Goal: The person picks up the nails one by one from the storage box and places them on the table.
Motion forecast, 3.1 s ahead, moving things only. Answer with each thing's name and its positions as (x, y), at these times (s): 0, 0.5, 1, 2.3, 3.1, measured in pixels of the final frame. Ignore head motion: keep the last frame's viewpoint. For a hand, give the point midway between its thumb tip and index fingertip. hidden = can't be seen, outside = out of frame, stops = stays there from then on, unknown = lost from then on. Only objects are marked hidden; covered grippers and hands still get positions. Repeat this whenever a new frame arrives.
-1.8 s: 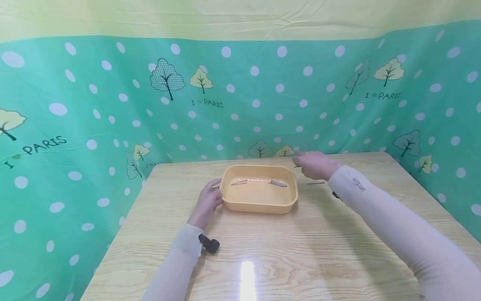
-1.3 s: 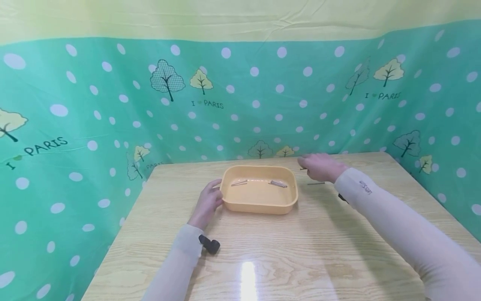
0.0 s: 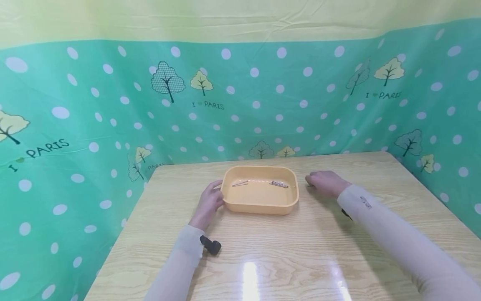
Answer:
right hand: (310, 188) (312, 191) (313, 191) (306, 177) (295, 172)

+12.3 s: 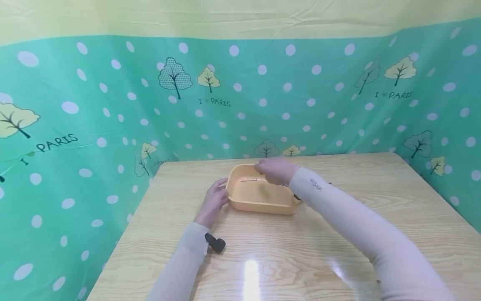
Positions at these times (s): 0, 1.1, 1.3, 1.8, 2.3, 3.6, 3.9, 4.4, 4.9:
thin dark metal nail: hidden (275, 175) (277, 175) (282, 174) (289, 174) (305, 177) (309, 181) (315, 187) (319, 191)

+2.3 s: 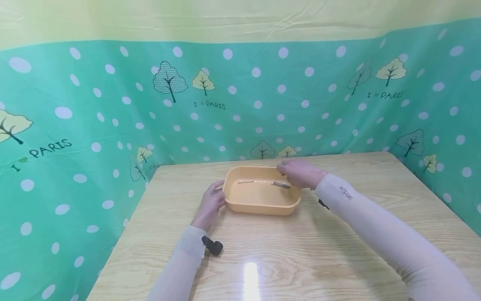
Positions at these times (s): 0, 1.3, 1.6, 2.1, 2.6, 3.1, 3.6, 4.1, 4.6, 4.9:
thin dark metal nail: (284, 175) (300, 177) (304, 182) (310, 187) (314, 191) (315, 193) (315, 194) (315, 195) (319, 193) (319, 193)
right hand: (284, 178) (300, 180) (303, 183) (309, 189) (312, 193) (312, 195) (313, 195) (312, 194) (309, 180) (305, 175)

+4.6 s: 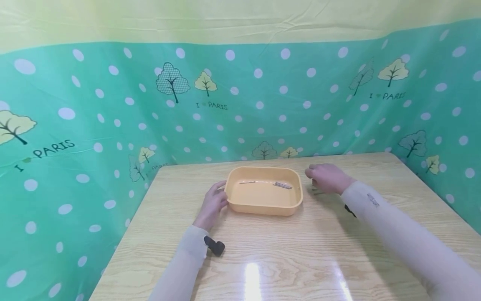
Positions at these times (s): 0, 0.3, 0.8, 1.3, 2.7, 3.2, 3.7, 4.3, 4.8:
right hand: (311, 181) (308, 176) (295, 172) (284, 169) unknown

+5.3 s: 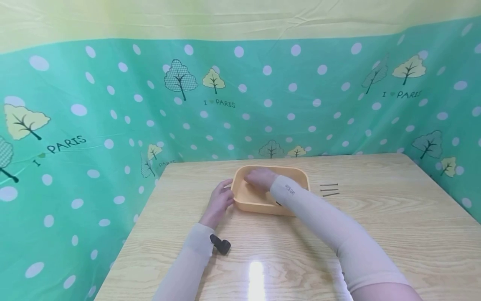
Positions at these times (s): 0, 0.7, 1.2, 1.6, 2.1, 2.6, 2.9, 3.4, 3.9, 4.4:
thin dark metal nail: (250, 181) (252, 180) (256, 179) (260, 177) (266, 172) (276, 169) (282, 169) (291, 169) (299, 170) (308, 173)

